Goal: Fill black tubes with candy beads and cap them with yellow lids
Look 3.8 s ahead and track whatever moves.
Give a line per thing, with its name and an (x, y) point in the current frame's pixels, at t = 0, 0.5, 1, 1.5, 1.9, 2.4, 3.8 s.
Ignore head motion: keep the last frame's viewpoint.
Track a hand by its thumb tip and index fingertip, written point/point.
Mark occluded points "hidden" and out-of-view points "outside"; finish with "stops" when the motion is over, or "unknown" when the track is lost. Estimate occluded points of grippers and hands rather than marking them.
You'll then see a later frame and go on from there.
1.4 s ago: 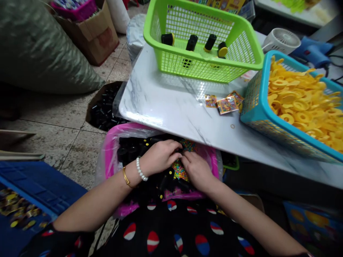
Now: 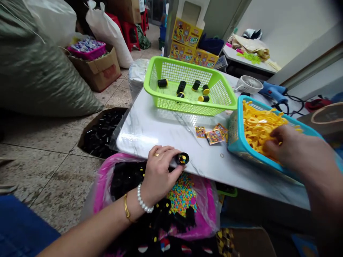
black plastic tube: (182, 158) (185, 159) (189, 159) (191, 159) (190, 160) (190, 160) (180, 157)
yellow plastic lid: hidden (187, 149) (190, 157) (191, 160) (190, 161) (190, 159) (184, 157)
left hand: (182, 164)/(183, 156) (184, 164)/(185, 154) (183, 166)/(184, 157) (184, 167)/(184, 157) (185, 167)/(184, 158) (184, 166)/(182, 161) (187, 165)/(192, 155)
right hand: (269, 142)/(277, 140) (194, 152)/(189, 147) (186, 166)/(185, 151) (183, 167)/(185, 158) (184, 168)/(184, 160) (184, 166)/(181, 156) (185, 162)/(188, 153)

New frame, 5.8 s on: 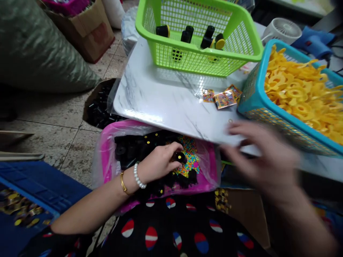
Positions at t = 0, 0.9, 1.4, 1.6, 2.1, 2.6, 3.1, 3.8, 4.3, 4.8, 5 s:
black plastic tube: (180, 157) (178, 145) (188, 158) (178, 146) (168, 122) (177, 127) (182, 128) (183, 126) (182, 125) stops
yellow plastic lid: hidden hidden hidden hidden hidden (312, 100) (187, 126) (189, 124) (187, 121) (183, 124) (186, 122)
left hand: (179, 166)/(182, 154) (168, 146)/(173, 143) (189, 163)/(193, 150) (181, 148)/(184, 135) (173, 121)/(174, 109) (176, 127)/(176, 114) (177, 129)/(179, 118) (178, 118)/(179, 119) (181, 123)/(184, 117) (182, 125)/(182, 113) (183, 131)/(184, 118)

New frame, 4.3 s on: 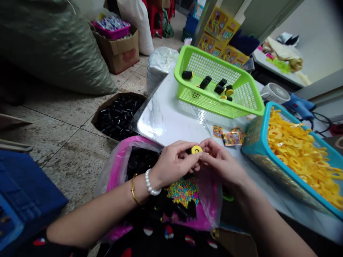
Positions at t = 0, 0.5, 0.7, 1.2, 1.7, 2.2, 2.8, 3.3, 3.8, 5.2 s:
black plastic tube: (191, 152) (188, 153) (189, 151) (194, 153) (188, 150) (220, 98) (215, 92) stops
yellow plastic lid: (197, 150) (193, 152) (196, 150) (197, 150) (194, 151) (231, 97) (224, 95) (224, 95) (224, 95) hidden
black plastic tube: hidden hidden hidden hidden hidden (194, 179) (194, 179) (189, 182) (195, 178) (201, 145)
left hand: (200, 156)/(201, 150) (201, 158)/(201, 147) (200, 163)/(202, 151) (198, 159)/(200, 155) (191, 158)/(198, 155) (197, 168)/(203, 155) (189, 171)/(189, 170) (184, 181)/(185, 180) (187, 178)/(193, 174) (194, 152)/(198, 140)
right hand: (198, 155)/(200, 153) (198, 155)/(204, 155) (207, 161)/(205, 154) (192, 152)/(199, 147) (197, 156)/(194, 154) (247, 96)/(241, 90) (274, 145)/(272, 138) (242, 178)/(242, 179) (196, 184)/(195, 170) (303, 152)/(294, 150)

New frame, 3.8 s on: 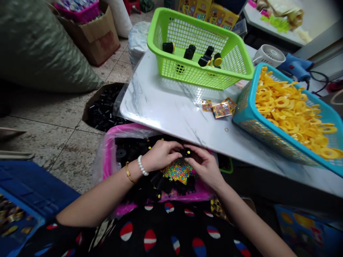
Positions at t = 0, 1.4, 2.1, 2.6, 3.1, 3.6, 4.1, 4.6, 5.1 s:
black plastic tube: (186, 153) (179, 119) (180, 125) (180, 125) (180, 127) stops
yellow plastic lid: hidden hidden hidden hidden (194, 124) (192, 128) (188, 128) stops
left hand: (180, 155)/(186, 150) (179, 126)/(181, 113) (178, 130)/(181, 116) (183, 129)/(183, 117) (183, 130)/(182, 119) (182, 131)/(181, 120) (185, 127)/(182, 121) (185, 131)/(184, 119) (185, 130)/(184, 120)
right hand: (188, 159)/(186, 146) (292, 106)/(284, 107) (291, 105)/(284, 107) (308, 98)/(304, 93) (195, 122)/(190, 109) (185, 122)/(180, 118) (182, 121)/(183, 118) (189, 119)/(189, 123) (175, 121)/(181, 119)

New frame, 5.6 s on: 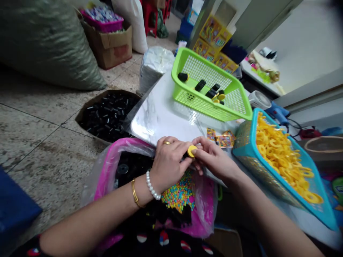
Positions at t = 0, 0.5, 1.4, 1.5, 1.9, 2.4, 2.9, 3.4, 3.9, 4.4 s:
black plastic tube: (186, 153) (187, 152) (191, 153) (192, 155) (193, 157) (189, 156) (208, 104) (211, 92) stops
yellow plastic lid: (192, 151) (191, 150) (196, 151) (197, 153) (196, 155) (192, 153) (216, 100) (216, 96) stops
left hand: (192, 156)/(194, 147) (192, 155)/(194, 147) (195, 156)/(188, 147) (196, 159)/(193, 139) (193, 155)/(185, 152) (190, 154)/(183, 152) (184, 159)/(186, 142) (176, 180)/(176, 180) (179, 171)/(181, 165) (175, 179)/(177, 174)
right hand: (191, 147)/(192, 146) (189, 145)/(191, 147) (190, 151)/(190, 148) (192, 151)/(189, 150) (186, 149)/(185, 154) (187, 149)/(186, 152) (215, 103)/(217, 97) (267, 146)/(267, 142) (256, 169)/(255, 165) (183, 182)/(179, 173)

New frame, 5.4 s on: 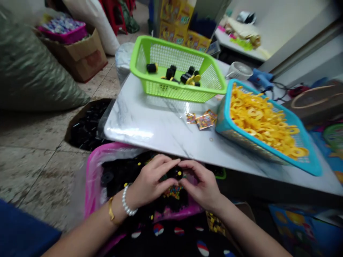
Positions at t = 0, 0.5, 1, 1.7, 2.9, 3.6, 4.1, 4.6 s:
black plastic tube: (177, 173) (161, 142) (162, 142) (157, 146) (159, 148) (176, 111) hidden hidden
yellow plastic lid: hidden hidden (208, 124) (163, 143) (162, 146) (179, 108) hidden hidden
left hand: (175, 180)/(181, 165) (163, 147)/(162, 136) (165, 147)/(162, 138) (163, 150)/(161, 137) (164, 149)/(164, 141) (162, 146)/(160, 130) (166, 156)/(169, 153) (164, 167)/(167, 158)
right hand: (183, 181)/(178, 170) (244, 122)/(249, 122) (209, 123)/(204, 114) (164, 142)/(165, 140) (159, 145)/(159, 139) (178, 113)/(174, 102) (237, 114)/(238, 117) (250, 128)/(251, 124)

